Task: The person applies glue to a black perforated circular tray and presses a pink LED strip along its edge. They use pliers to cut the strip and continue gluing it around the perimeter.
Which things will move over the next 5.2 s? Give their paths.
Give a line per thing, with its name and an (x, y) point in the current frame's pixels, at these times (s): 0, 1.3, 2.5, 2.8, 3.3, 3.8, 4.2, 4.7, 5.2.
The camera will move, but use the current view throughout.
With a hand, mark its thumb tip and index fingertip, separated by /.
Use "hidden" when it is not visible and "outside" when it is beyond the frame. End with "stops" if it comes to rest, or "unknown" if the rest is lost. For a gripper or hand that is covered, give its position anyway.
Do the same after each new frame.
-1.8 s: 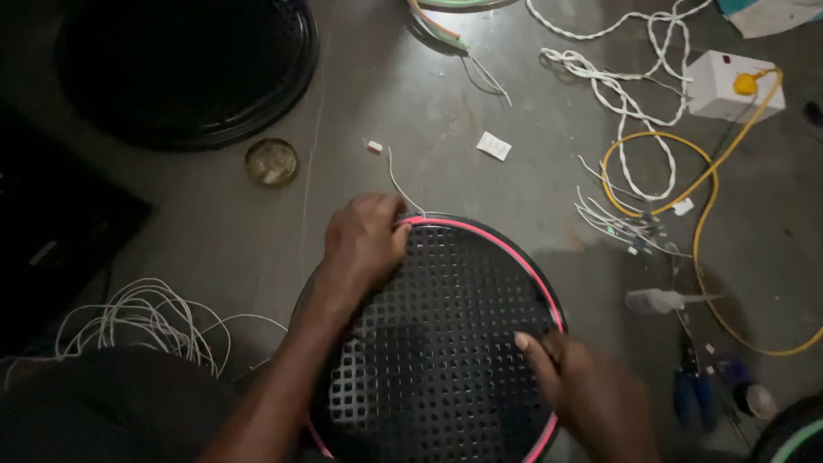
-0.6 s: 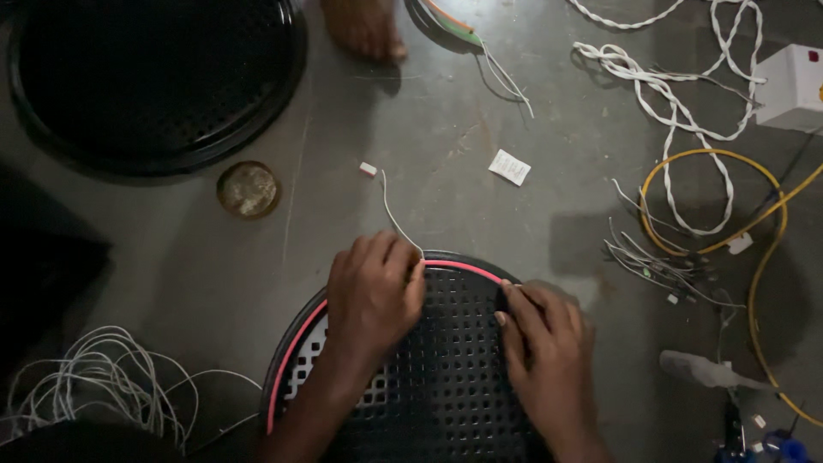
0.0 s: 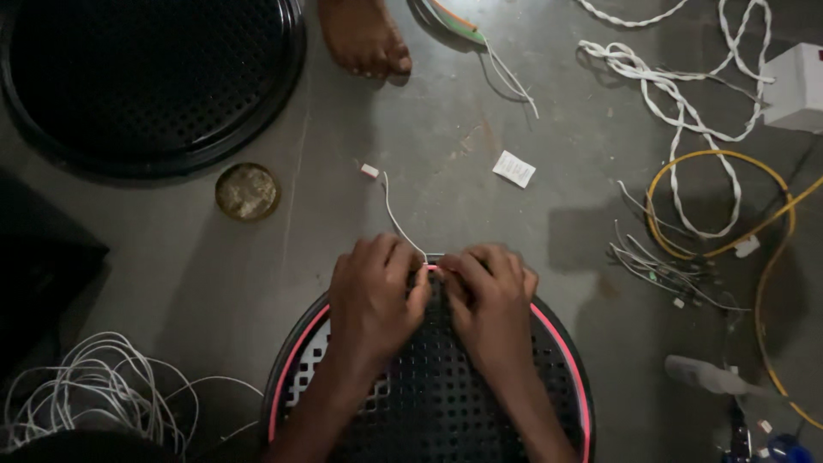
pink LED strip: (435, 268) (434, 271) (521, 305) (518, 305) (516, 303) (516, 300) (510, 295) (513, 305) (516, 312)
blue-handled pliers: (742, 435) (742, 435) (742, 435) (726, 458) outside (485, 365) (462, 361) (452, 368) (455, 368)
left hand: (424, 275)/(416, 264) (429, 282)/(417, 266) (433, 290)/(424, 277) (429, 292)/(420, 279) (424, 293)/(413, 283) (428, 303)/(417, 299) (435, 311)/(423, 336) (441, 316)/(433, 327) (446, 331)/(431, 336)
right hand: (439, 278)/(446, 260) (445, 277)/(446, 264) (638, 433)/(662, 440) outside outside (472, 380)/(472, 370) (453, 377)/(453, 362) (445, 380)/(451, 381) (447, 383)/(450, 341)

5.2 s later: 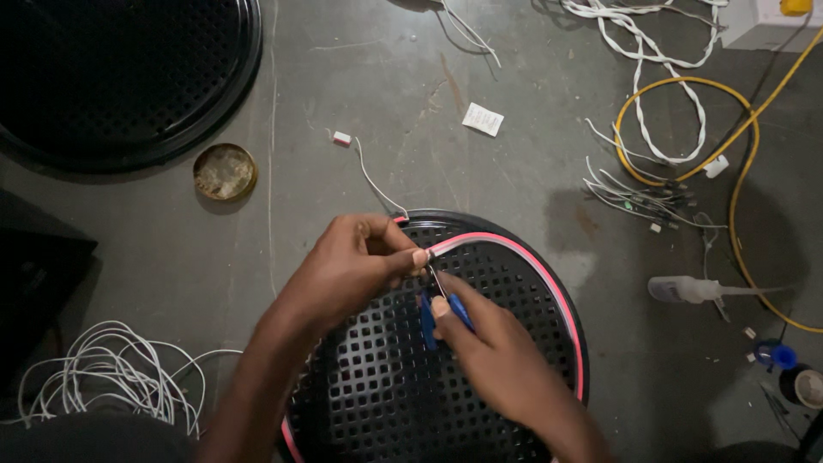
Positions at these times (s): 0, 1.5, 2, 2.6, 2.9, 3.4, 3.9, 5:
pink LED strip: (492, 238) (491, 240) (491, 240) (483, 231) (482, 232) (486, 233) (452, 220) (485, 231)
blue-handled pliers: (444, 301) (453, 299) (448, 307) (474, 307) (609, 340) (606, 343) (601, 346) (599, 347)
left hand: (425, 256)/(412, 265) (424, 257)/(412, 265) (427, 266)/(412, 270) (355, 204)/(345, 182) (389, 226)/(384, 213) (402, 227)/(399, 218) (404, 220)/(397, 213) (411, 224)/(406, 213)
right hand: (434, 308)/(436, 277) (436, 304)/(434, 298) (439, 305)/(428, 298) (470, 324)/(469, 300) (588, 349)/(624, 347) (546, 305)/(568, 287) (482, 229)/(475, 217) (593, 358)/(620, 329)

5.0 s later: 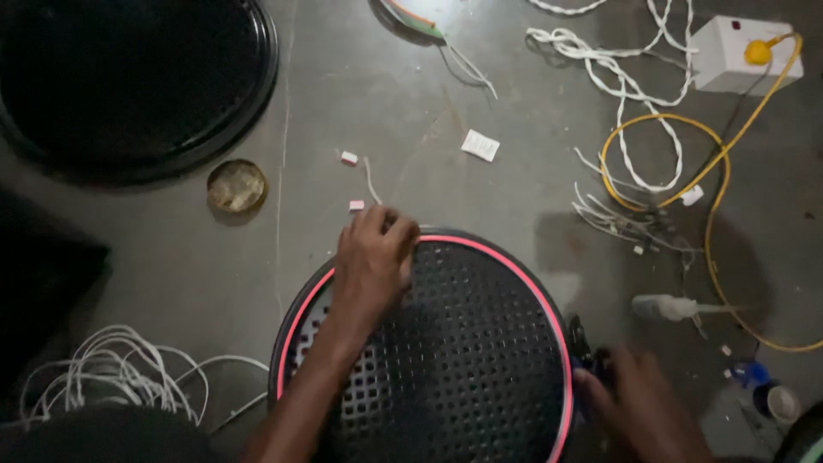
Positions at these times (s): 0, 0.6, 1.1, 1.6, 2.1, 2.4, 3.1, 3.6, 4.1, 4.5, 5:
pink LED strip: (482, 248) (507, 270) (518, 275) (536, 290) (532, 288) stops
blue-handled pliers: (585, 360) (593, 364) (503, 358) (537, 345) (539, 341) (534, 340) (537, 344) (532, 340) stops
left hand: (414, 241)/(411, 230) (437, 281)/(447, 266) (468, 312)/(484, 304) (513, 298)/(507, 287) (516, 300)/(510, 296) (512, 305)/(508, 300) (509, 305)/(509, 305) (507, 312)/(508, 318) (505, 308)/(508, 318) (505, 314)/(502, 323) (501, 307)/(506, 318)
right hand: (580, 371)/(604, 345) (580, 361)/(602, 357) (513, 382)/(499, 340) (534, 354)/(538, 307) (532, 345)/(532, 302) (525, 348)/(526, 308) (517, 332)/(521, 318) (523, 340)/(526, 297) (522, 340)/(523, 313) (513, 345)/(514, 309) (518, 338)/(519, 306)

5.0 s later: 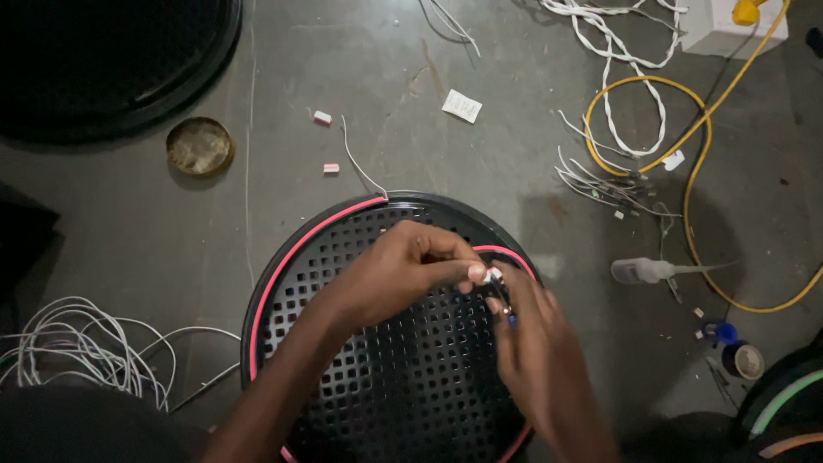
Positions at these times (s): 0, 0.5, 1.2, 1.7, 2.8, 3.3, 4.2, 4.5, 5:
pink LED strip: (507, 252) (507, 251) (462, 212) (447, 205) (400, 195) (398, 195) (442, 205) (443, 205) (472, 220)
blue-handled pliers: (505, 306) (513, 295) (570, 296) (578, 324) stops
left hand: (480, 273)/(486, 284) (476, 267)/(474, 278) (370, 206)/(380, 191) (374, 206)/(367, 196) (368, 198)/(373, 189) (365, 202)/(374, 189) (374, 217)/(390, 195) (377, 214)/(389, 200) (388, 222)/(390, 202)
right hand: (498, 304)/(499, 273) (499, 295)/(507, 278) (547, 295)/(566, 279) (475, 230)/(478, 223) (410, 197)/(414, 187) (410, 196)/(413, 187) (476, 214)/(465, 206) (485, 221)/(464, 208) (633, 313)/(670, 319)

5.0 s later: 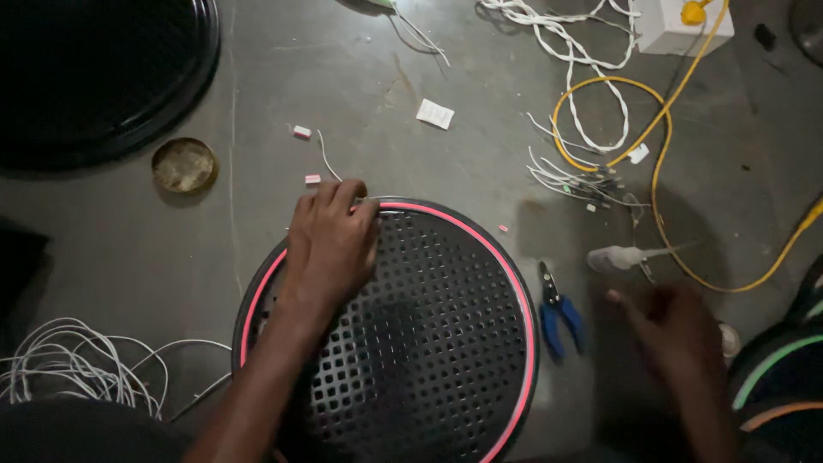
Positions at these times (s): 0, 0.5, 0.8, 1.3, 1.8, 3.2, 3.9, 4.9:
pink LED strip: (450, 219) (459, 221) (463, 225) stops
white glue bottle with long nozzle: (617, 258) (624, 256) (618, 255) (559, 278) (546, 279) (571, 276) (589, 220) (531, 242)
left hand: (371, 225)/(372, 206) (420, 254)/(447, 209) (441, 256)/(455, 217) (442, 254)/(455, 218) (440, 258)/(455, 220) stops
right hand: (611, 299)/(646, 303) (603, 256)/(609, 252) (603, 252)/(608, 244) (553, 291)/(561, 263) (544, 287)/(546, 261) (562, 286)/(565, 265) (569, 233)/(571, 218) (503, 252)/(512, 237)

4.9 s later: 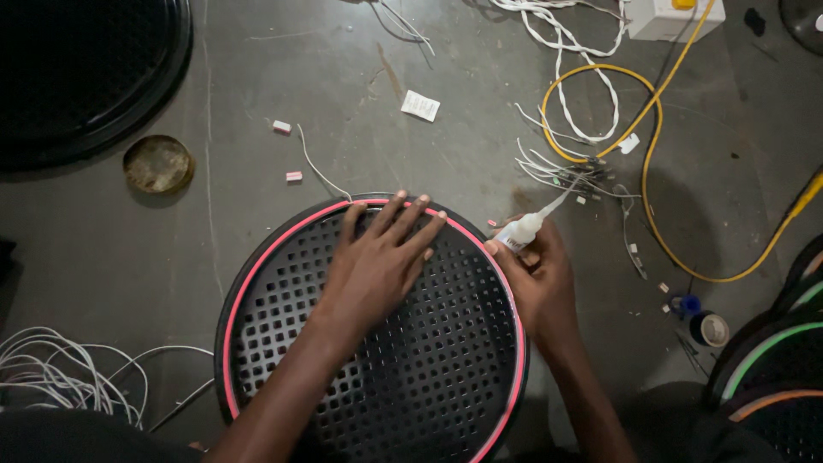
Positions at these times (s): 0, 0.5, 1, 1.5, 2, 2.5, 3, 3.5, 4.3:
pink LED strip: (450, 221) (438, 215) (433, 213) (425, 210) (422, 210) (426, 210) (410, 206) (396, 202) (387, 199)
white glue bottle with long nozzle: (519, 233) (520, 228) (527, 229) (502, 240) (491, 235) (509, 240) (510, 234) (462, 218) (445, 212)
left hand: (428, 255)/(441, 213) (406, 235)/(409, 202) (393, 235)/(400, 204) (383, 240)/(398, 203) (390, 235)/(398, 204) (387, 232)/(394, 202) (321, 201)/(329, 189) (333, 214)/(350, 200) (328, 211)/(347, 196)
right hand: (492, 244)/(500, 228) (494, 244)/(506, 224) (523, 243)/(528, 218) (506, 255)/(507, 226) (509, 255)/(500, 221) (513, 251)/(514, 224) (510, 247)/(513, 222) (461, 230)/(463, 205) (444, 222)/(442, 194)

